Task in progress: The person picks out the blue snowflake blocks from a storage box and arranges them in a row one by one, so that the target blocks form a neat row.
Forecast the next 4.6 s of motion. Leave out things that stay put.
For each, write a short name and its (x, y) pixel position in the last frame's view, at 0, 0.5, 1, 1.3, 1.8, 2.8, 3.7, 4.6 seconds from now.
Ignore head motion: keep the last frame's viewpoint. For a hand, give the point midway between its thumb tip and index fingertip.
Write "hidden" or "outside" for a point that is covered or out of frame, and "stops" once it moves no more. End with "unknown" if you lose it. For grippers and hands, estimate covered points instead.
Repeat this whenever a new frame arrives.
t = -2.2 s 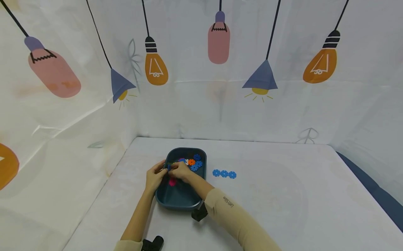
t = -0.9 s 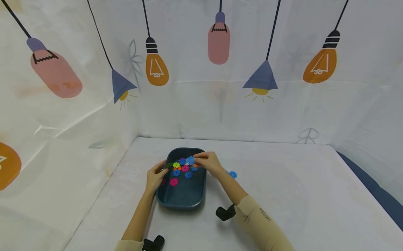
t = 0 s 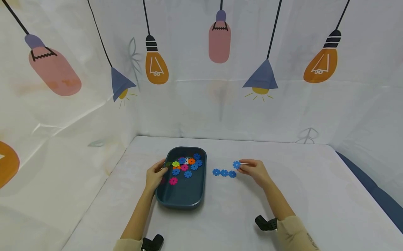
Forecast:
blue snowflake block: (237, 165) (241, 172) (242, 176) (241, 175) (240, 175) hidden (241, 175) (241, 175)
right hand: (242, 166) (247, 173) (247, 177) (246, 177) (247, 177) (218, 157) (185, 154) (171, 168)

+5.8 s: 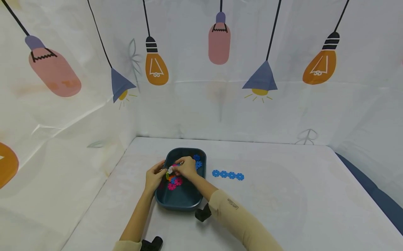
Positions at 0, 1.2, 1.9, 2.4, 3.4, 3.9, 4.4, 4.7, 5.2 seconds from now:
blue snowflake block: hidden (200, 159) (236, 163) (248, 172) (248, 177) stops
right hand: (173, 167) (204, 159) (242, 164) (254, 172) (255, 178) (254, 178) (255, 177) (244, 169) (211, 161)

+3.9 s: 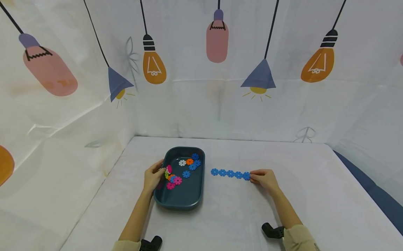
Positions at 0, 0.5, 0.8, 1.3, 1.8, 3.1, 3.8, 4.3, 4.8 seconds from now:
yellow-green snowflake block: (166, 174) (166, 174) (166, 174) (166, 174) (166, 174) (166, 174) (166, 198) hidden hidden
right hand: (253, 177) (254, 175) (243, 167) (209, 160) (192, 159) (178, 171) (167, 197) (166, 202) (166, 200)

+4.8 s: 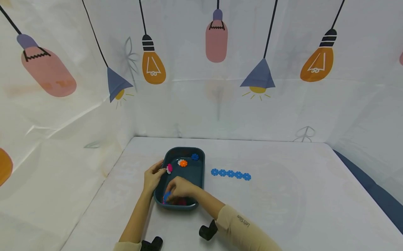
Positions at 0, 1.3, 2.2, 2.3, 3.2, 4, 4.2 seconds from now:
blue snowflake block: (167, 197) (184, 162) (239, 160) (243, 161) (258, 177) stops
right hand: (166, 201) (186, 162) (243, 161) (248, 162) (264, 177) (260, 178) (261, 177)

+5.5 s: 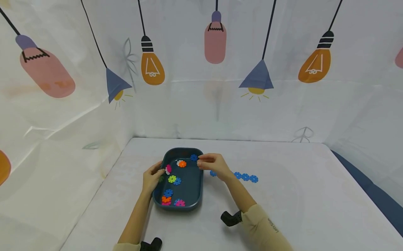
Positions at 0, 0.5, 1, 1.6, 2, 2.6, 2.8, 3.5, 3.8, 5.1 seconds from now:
blue snowflake block: (177, 181) (177, 181) (177, 182) hidden hidden (166, 192) (175, 178) (182, 168) (183, 167) (186, 166)
orange snowflake block: (166, 199) (166, 199) (166, 199) hidden hidden (163, 196) (171, 181) (177, 169) (178, 167) (174, 176)
pink snowflake block: (166, 204) (166, 204) (166, 204) (166, 204) (165, 202) (164, 201) (170, 187) (173, 176) (173, 174) (175, 185)
right hand: (199, 162) (178, 167) (173, 179) (169, 192) (161, 204) (163, 196) (170, 184) (177, 171) (177, 170) (187, 165)

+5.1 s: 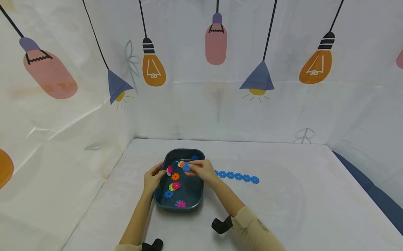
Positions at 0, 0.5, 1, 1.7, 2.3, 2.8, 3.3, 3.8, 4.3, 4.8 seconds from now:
blue snowflake block: (187, 167) (211, 164) (239, 165) (267, 175) (265, 180) stops
right hand: (188, 166) (214, 163) (245, 165) (273, 176) (271, 181) (270, 180) (271, 180) (272, 179) (254, 166) (223, 159)

